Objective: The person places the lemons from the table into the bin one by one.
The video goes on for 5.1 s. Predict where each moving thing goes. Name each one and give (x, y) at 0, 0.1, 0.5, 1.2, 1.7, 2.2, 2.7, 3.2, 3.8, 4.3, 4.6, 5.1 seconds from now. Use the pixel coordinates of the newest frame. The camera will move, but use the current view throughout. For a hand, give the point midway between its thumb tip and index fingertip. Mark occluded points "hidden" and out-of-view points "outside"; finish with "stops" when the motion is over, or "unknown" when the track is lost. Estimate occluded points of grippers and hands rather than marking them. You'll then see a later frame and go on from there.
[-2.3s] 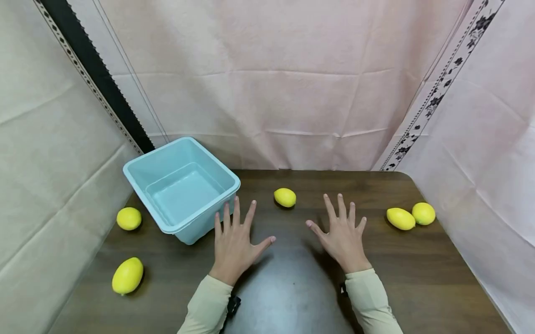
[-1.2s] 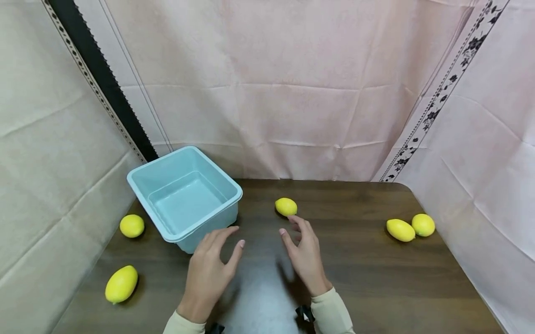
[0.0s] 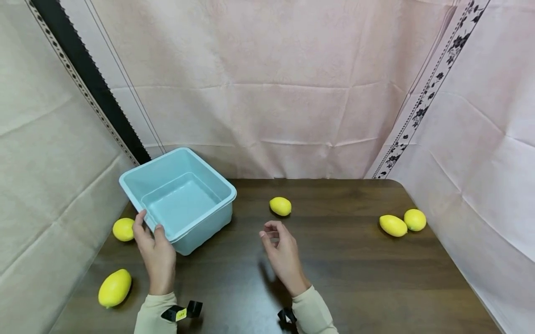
light blue plastic bin: (178, 199) (178, 200) (180, 200) (183, 202) (188, 205) (191, 206) (192, 207) (193, 207) (198, 209) stops
left hand: (147, 218) (146, 220) (144, 221) (156, 222) (166, 228) (178, 231) (177, 229) (136, 204) (141, 183) (149, 177) stops
right hand: (260, 230) (259, 231) (260, 225) (247, 212) (246, 200) stops

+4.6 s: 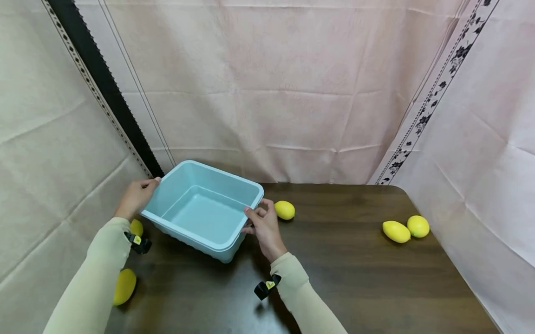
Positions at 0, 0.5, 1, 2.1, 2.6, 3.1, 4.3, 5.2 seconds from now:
light blue plastic bin: (204, 210) (204, 210) (207, 213) (218, 222) (223, 225) (231, 227) (250, 235) (269, 237)
yellow lemon: (284, 210) (284, 210) (284, 210) (287, 208) (289, 212) hidden (227, 190) (227, 190)
left hand: (156, 181) (158, 180) (160, 183) (172, 198) (177, 203) (183, 209) (193, 216) (212, 224)
right hand: (249, 203) (250, 203) (255, 205) (271, 210) (278, 207) (288, 208) (306, 212) (323, 217)

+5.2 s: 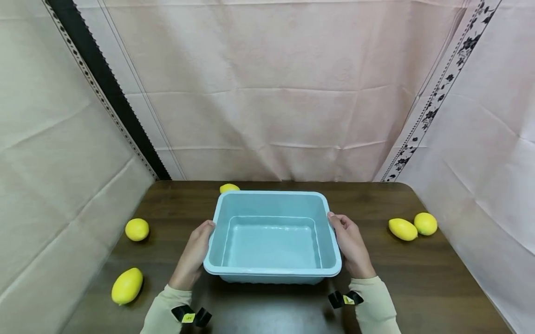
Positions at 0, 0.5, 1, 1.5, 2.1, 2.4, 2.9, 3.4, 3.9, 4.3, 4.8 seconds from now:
light blue plastic bin: (273, 237) (283, 235) stops
yellow lemon: (127, 286) (127, 286) (127, 286) (127, 286) (127, 286) (127, 286) (127, 286) (127, 286) (127, 286) (127, 286) (146, 280)
left hand: (216, 225) (225, 224) (224, 219) (226, 221) (224, 221) (221, 228) (198, 243) (172, 258) (154, 268) (152, 276) (151, 275)

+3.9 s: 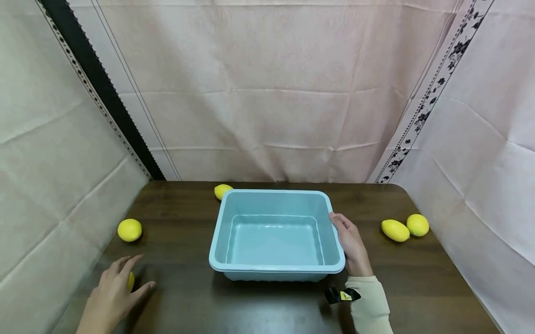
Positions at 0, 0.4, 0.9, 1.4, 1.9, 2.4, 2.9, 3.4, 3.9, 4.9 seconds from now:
yellow lemon: (127, 283) (127, 283) (135, 282) (140, 277) (151, 272) (163, 264) (174, 255) (178, 253) (185, 247) (199, 231)
left hand: (146, 269) (144, 277) (143, 276) (146, 272) (159, 261) (171, 255) (182, 245) (189, 245) (189, 238) (202, 225)

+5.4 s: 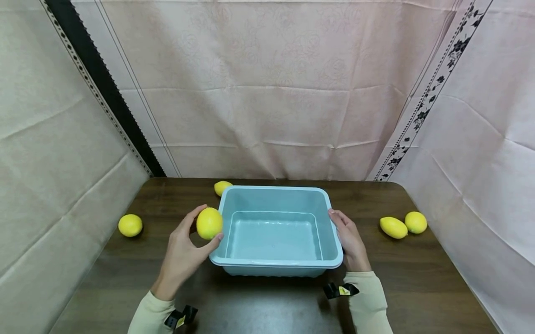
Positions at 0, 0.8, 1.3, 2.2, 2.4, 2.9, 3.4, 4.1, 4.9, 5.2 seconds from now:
yellow lemon: (209, 224) (226, 222) (231, 222) (234, 226) (235, 228) (239, 252) stops
left hand: (212, 221) (228, 221) (233, 220) (238, 226) (239, 227) (240, 224) (232, 216) (222, 203) stops

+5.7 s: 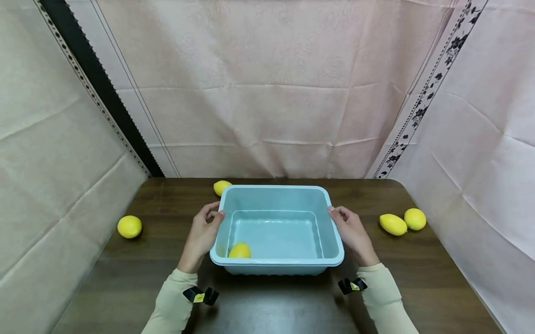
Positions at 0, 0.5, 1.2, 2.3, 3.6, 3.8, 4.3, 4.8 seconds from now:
yellow lemon: (394, 225) (394, 225) (394, 225) (388, 227) (385, 229) stops
right hand: (327, 210) (343, 207) (372, 210) (388, 225) (378, 226) stops

